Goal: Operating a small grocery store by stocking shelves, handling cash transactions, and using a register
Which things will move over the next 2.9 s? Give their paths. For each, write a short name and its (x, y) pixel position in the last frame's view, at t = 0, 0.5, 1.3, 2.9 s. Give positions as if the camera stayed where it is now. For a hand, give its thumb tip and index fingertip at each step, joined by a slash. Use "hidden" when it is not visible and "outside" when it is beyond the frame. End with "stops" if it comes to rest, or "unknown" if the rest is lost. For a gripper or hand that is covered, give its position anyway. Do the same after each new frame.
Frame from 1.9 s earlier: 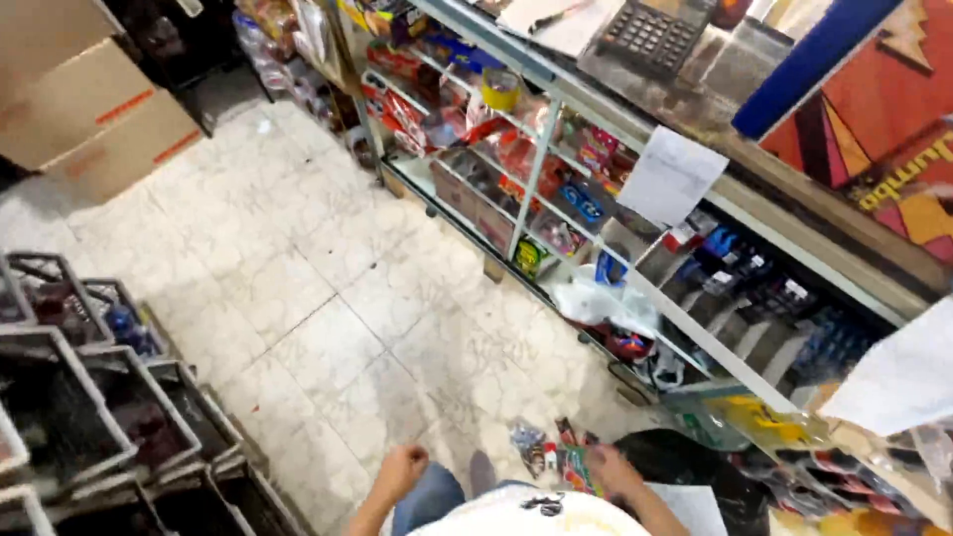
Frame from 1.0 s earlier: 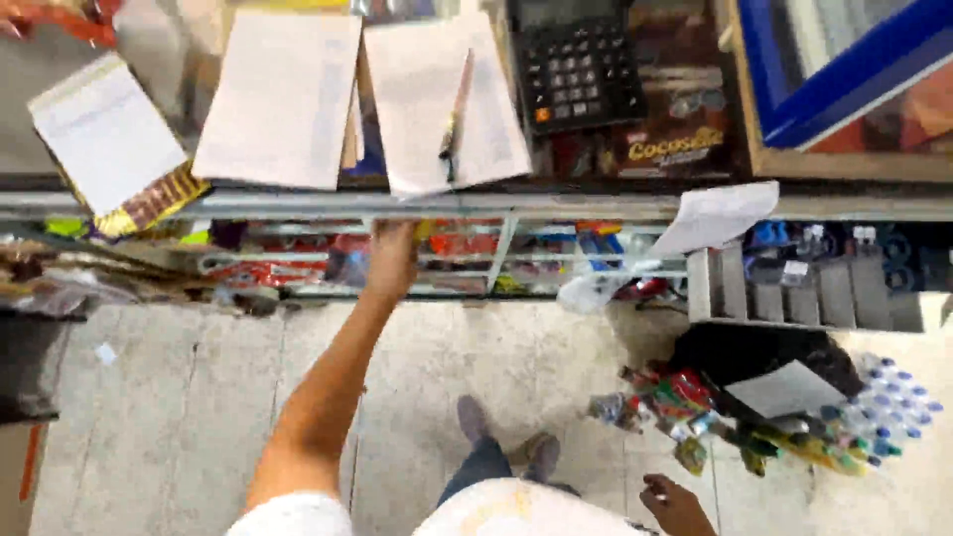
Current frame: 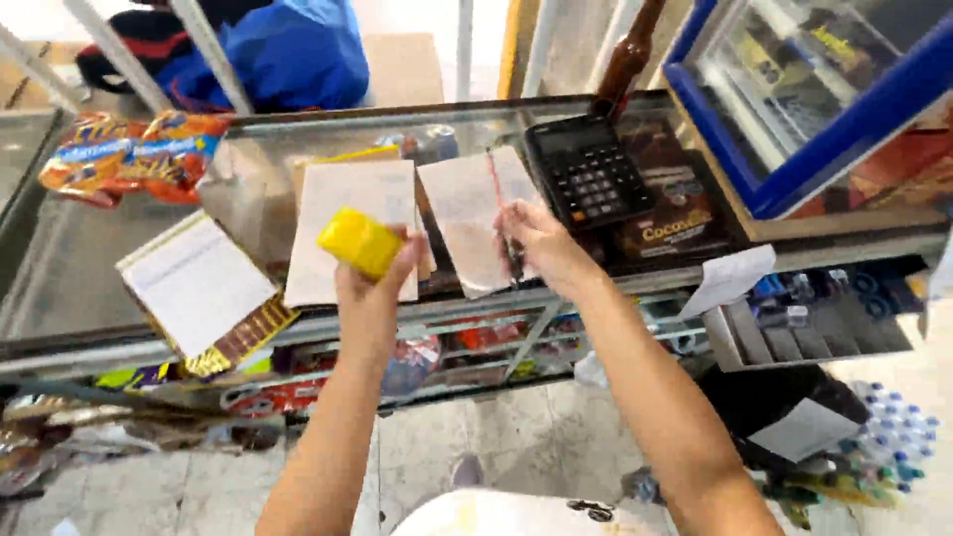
yellow tape roll: (360, 243) (406, 177) (483, 230) outside
orange pen: (502, 213) (462, 207) (529, 242) outside
left hand: (418, 253)/(408, 232) (442, 169)/(425, 152) (528, 280)/(518, 271) outside
right hand: (502, 214)/(495, 223) (480, 233)/(466, 229) (510, 267)/(522, 226) outside

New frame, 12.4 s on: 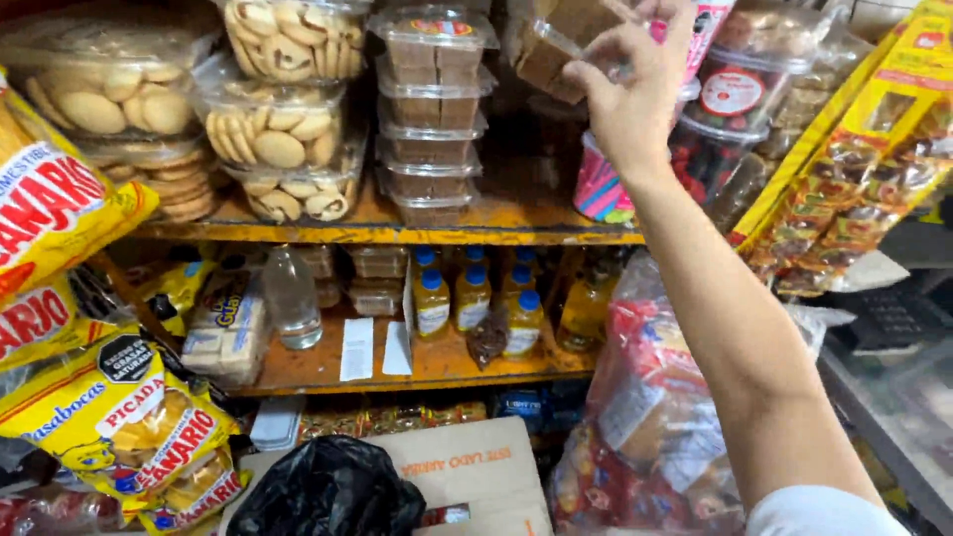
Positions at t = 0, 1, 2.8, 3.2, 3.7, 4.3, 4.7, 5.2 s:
right hand: (565, 65)/(590, 62) (462, 406)/(442, 398) unknown

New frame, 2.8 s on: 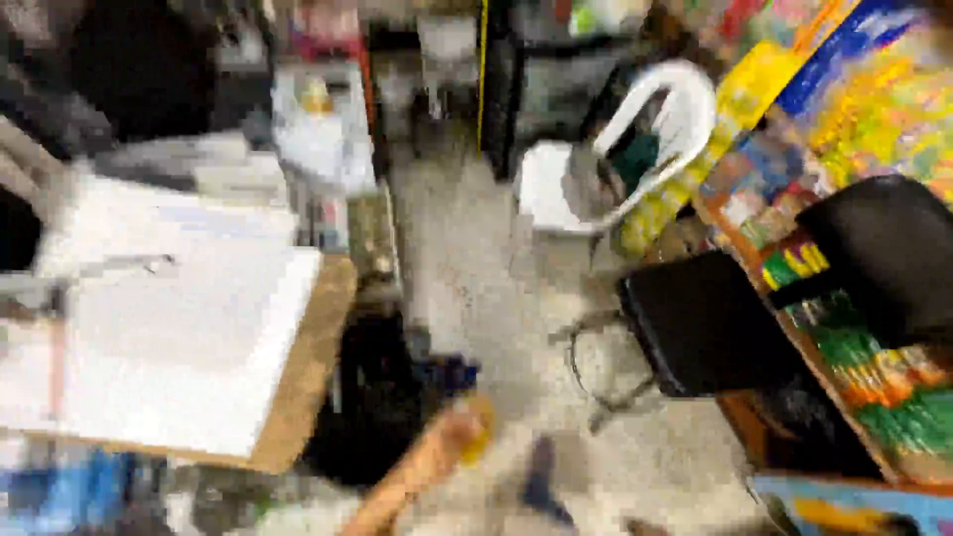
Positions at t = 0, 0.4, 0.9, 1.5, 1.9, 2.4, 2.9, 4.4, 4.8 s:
yellow tape roll: (475, 429) (507, 294) (447, 72) outside outside hidden hidden (467, 208) (443, 240)
orange pen: hidden (482, 283) (419, 65) outside outside outside outside (483, 222) (457, 255)
silver snack packet with colorful print: hidden hidden hidden hidden hidden hidden outside (529, 179) (511, 214)
left hand: (478, 429)/(486, 420) (512, 289)/(521, 282) (440, 67)/(450, 72) outside outside outside outside (470, 203)/(460, 216) (446, 235)/(435, 245)

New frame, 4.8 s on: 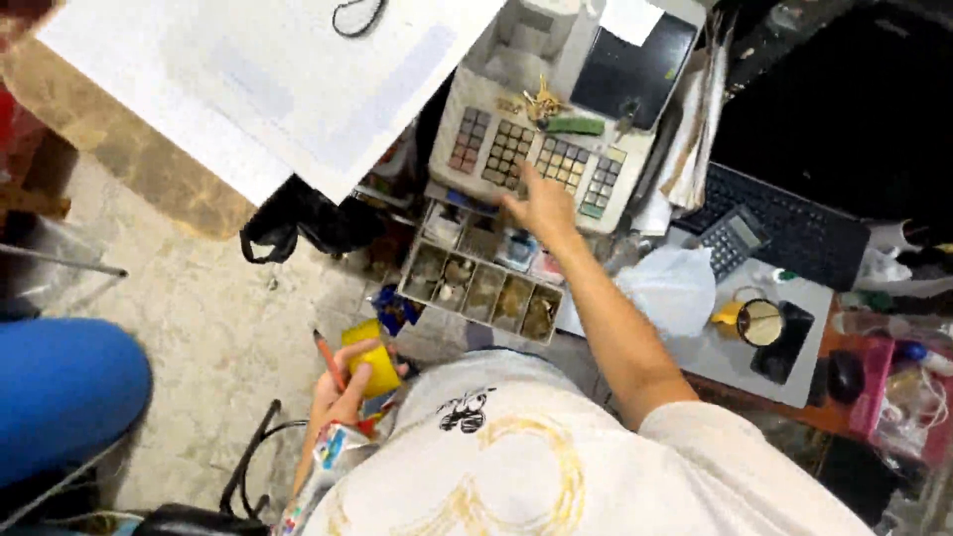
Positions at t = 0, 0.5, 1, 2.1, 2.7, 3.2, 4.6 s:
yellow tape roll: (369, 357) (318, 306) (339, 300) (338, 311) (329, 317) (333, 319) (375, 354)
orange pen: (329, 362) (282, 295) (307, 290) (304, 304) (297, 310) (298, 313) (352, 352)
silver snack packet with colorful print: (326, 467) (235, 399) (263, 394) (271, 404) (262, 415) (267, 407) (365, 432)
left hand: (367, 364)/(376, 343) (314, 315)/(332, 302) (337, 307)/(354, 290) (336, 321)/(351, 306) (329, 328)/(343, 312) (331, 327)/(347, 311) (375, 358)/(388, 340)
right hand: (495, 193)/(515, 159) (476, 204)/(503, 171) (488, 199)/(519, 164) (535, 188)/(580, 161) (476, 177)/(519, 140) (466, 202)/(483, 170) (539, 50)/(539, 20)

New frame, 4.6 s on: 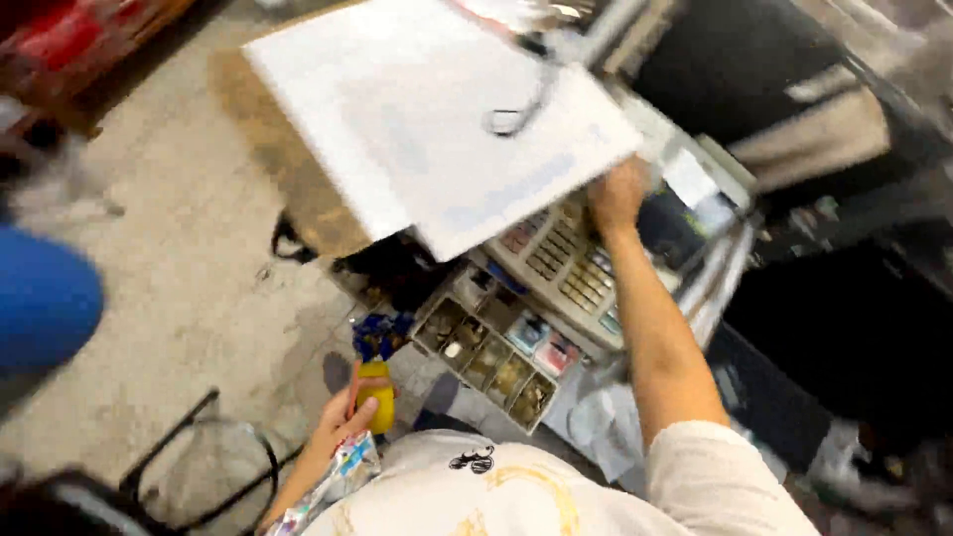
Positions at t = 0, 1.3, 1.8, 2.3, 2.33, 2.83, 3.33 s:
yellow tape roll: (375, 396) hidden hidden outside outside outside outside
orange pen: (354, 387) hidden hidden outside outside outside outside
silver snack packet with colorful print: (340, 473) hidden outside outside outside outside outside

